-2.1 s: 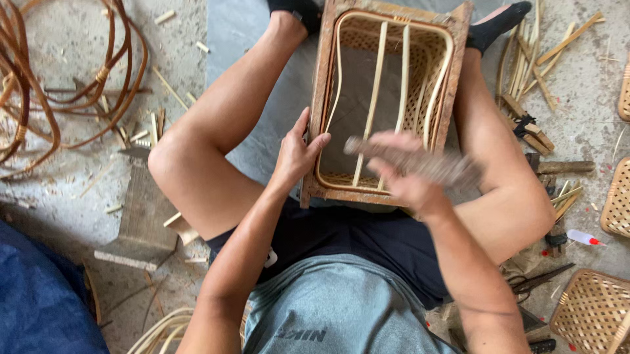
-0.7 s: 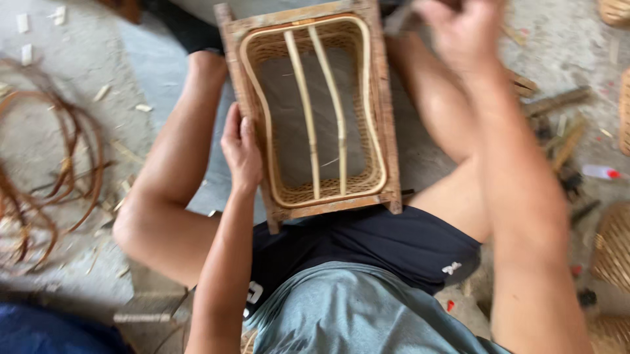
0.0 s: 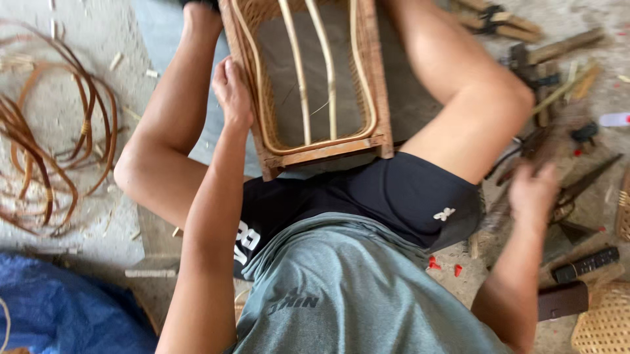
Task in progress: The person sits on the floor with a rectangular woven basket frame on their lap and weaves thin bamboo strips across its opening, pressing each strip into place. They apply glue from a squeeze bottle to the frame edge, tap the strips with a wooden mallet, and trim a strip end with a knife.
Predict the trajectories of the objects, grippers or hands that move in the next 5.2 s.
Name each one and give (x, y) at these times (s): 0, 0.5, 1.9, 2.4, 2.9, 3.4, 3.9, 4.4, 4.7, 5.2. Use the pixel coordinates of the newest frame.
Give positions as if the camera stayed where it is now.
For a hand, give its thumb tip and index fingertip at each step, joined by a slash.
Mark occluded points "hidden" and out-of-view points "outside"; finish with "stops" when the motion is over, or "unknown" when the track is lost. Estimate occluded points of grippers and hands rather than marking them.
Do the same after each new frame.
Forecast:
woven basket in wooden frame: (305, 69) (303, 57) (298, 82) (298, 80) (307, 90) (305, 93) (312, 85) (321, 53) (328, 47) (325, 71)
wooden mallet block: (532, 162) (547, 122) (547, 122) (579, 109) outside (299, 22) (268, 21) (43, 69) (32, 79) (145, 40)
left hand: (227, 56)/(237, 52) (188, 8)/(198, 7) (298, 160)/(286, 124) (306, 161)/(303, 129) (311, 156)/(308, 123) (314, 159)/(312, 129) (311, 143)/(312, 126) (326, 127)/(324, 111) (340, 129)/(341, 109) (335, 152)/(339, 144)
right hand: (521, 160)/(530, 155) (505, 163)/(498, 159) (551, 139)/(552, 135) (575, 156)/(602, 156) (410, 119)/(405, 99) (410, 133)/(398, 108) (398, 114)/(393, 94) (242, 113)/(230, 100) (230, 112)/(222, 99) (268, 117)/(256, 93)

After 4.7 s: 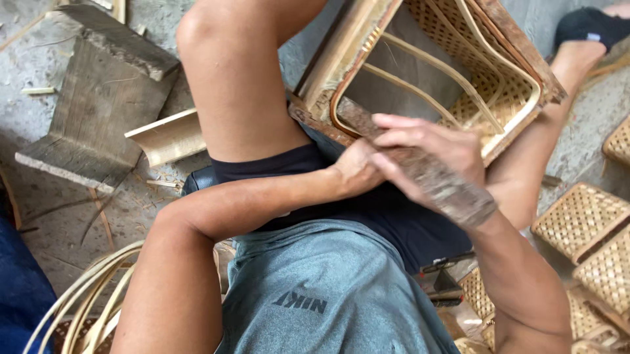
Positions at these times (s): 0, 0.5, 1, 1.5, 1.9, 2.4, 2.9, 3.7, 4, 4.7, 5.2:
woven basket in wooden frame: (433, 69) (417, 91) (404, 99) (397, 96) (397, 95) (395, 95) (396, 95) (378, 96) (371, 88) (380, 89) (393, 92)
wooden mallet block: (418, 163) (497, 214) (492, 253) hidden hidden hidden hidden (441, 239) stops
dark metal pliers: (441, 234) (441, 234) (441, 234) (441, 234) (441, 234) (441, 234) (441, 234) (441, 234) (441, 234) (442, 232) (498, 269)
left hand: (392, 162)/(405, 144) (372, 177)/(376, 168) (357, 177)/(374, 157) (349, 175)/(366, 154) (348, 175)/(365, 156) (347, 177)/(366, 151) (351, 181)/(366, 151) (322, 176)/(342, 148) (319, 175)/(339, 149) (319, 169)/(337, 143) (344, 173)/(362, 147)
right hand: (382, 147)/(388, 130) (432, 203)/(448, 182) (496, 230)/(506, 235) (442, 212)/(447, 212) (507, 226)/(514, 222) (493, 192)/(500, 188) (480, 192)/(486, 188) (494, 256)/(499, 262) (520, 236)/(531, 249) (449, 232)/(454, 236) (505, 267)/(499, 261)

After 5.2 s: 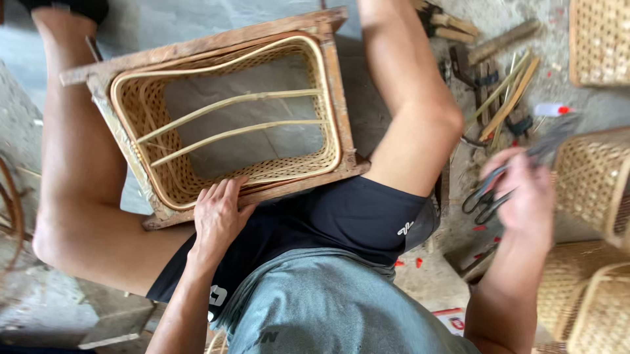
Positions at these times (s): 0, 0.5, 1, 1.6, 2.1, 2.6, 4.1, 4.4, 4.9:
woven basket in wooden frame: (226, 120) (231, 125) (232, 133) (231, 131) (224, 127) (219, 125) (231, 122) stops
dark metal pliers: (512, 167) (325, 150) (324, 143) (338, 148) (418, 162) (469, 171) hidden hidden hidden
glue bottle with red cap: (551, 110) (551, 110) (551, 110) (551, 110) (551, 110) (547, 107) (375, 107) (376, 111) (379, 132)
right hand: (515, 160)/(504, 159) (321, 168)/(306, 146) (315, 137)/(307, 135) (331, 149)/(323, 148) (492, 160)/(496, 163) (544, 85)/(591, 77) (363, 108)/(376, 97) (365, 113)/(377, 100) (367, 135)/(378, 122)

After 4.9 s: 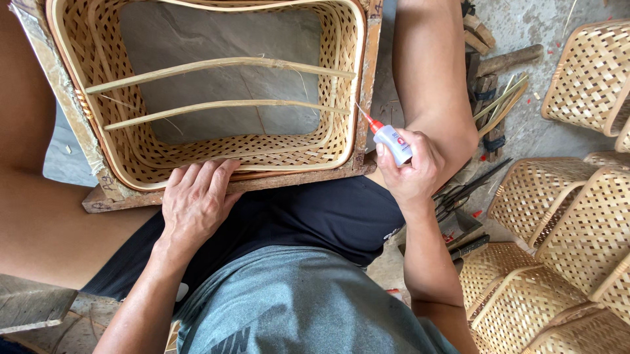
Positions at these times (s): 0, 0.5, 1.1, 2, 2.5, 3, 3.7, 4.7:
woven basket in wooden frame: (212, 87) (212, 86) (215, 85) (216, 42) (212, 39) (214, 42) (212, 44) (225, 90)
glue bottle with red cap: (392, 142) (391, 158) (398, 170) (144, 77) (125, 73) (108, 20) outside outside
left hand: (241, 192)/(233, 159) (240, 194)/(232, 159) (241, 193)/(234, 160) (240, 156)/(235, 145) (240, 156)/(236, 141) (242, 156)/(236, 142) (242, 157)/(239, 141) (239, 194)/(233, 161)
right hand: (380, 142)/(396, 132) (379, 158)/(394, 150) (389, 174)/(401, 157) (160, 94)/(149, 59) (147, 87)/(131, 54) (128, 35)/(123, 2) outside (493, 14)/outside

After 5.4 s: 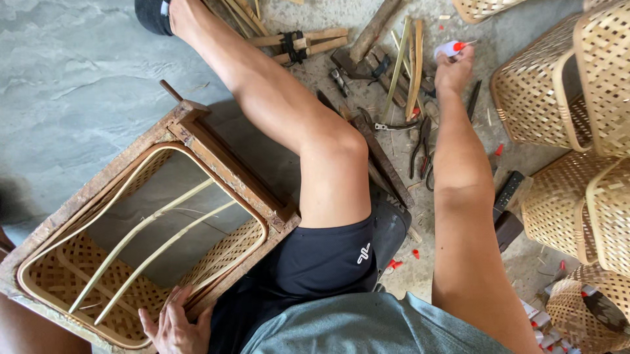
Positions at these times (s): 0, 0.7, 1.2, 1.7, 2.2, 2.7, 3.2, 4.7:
woven basket in wooden frame: (148, 241) (163, 217) (164, 225) (141, 255) (147, 237) (142, 230) (153, 215) (174, 225)
glue bottle with red cap: (449, 50) hidden hidden hidden (437, 57) stops
short bamboo strip: hidden hidden (218, 208) (230, 253) (279, 235) stops
long wooden-handled knife: (354, 138) hidden hidden hidden hidden hidden (413, 135) (338, 267)
left hand: (211, 307)/(185, 290) (219, 285)/(198, 273) (225, 285)/(200, 270) (236, 320)/(209, 294) (250, 295)/(248, 286) (186, 284)/(177, 279) (212, 282)/(191, 270) (226, 283)/(198, 268)

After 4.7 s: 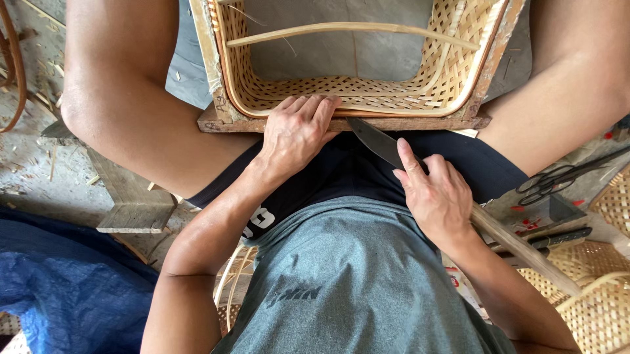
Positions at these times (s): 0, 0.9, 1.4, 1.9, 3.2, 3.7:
woven basket in wooden frame: (354, 29) (348, 29) (341, 33) (352, 35) (347, 26) (350, 27)
short bamboo strip: (466, 133) (466, 133) (471, 138) hidden (373, 171) (420, 12)
long wooden-handled knife: (458, 205) (484, 213) hidden hidden hidden hidden
left hand: (338, 135)/(334, 98) (332, 139)/(330, 116) (334, 139)/(329, 118) (336, 133)/(327, 113) (334, 140)/(329, 118) (335, 138)/(333, 116)
right hand: (397, 177)/(399, 139) (576, 142)/(568, 131) (450, 154)/(474, 141) (343, 133)/(340, 119) (399, 185)/(393, 168) outside

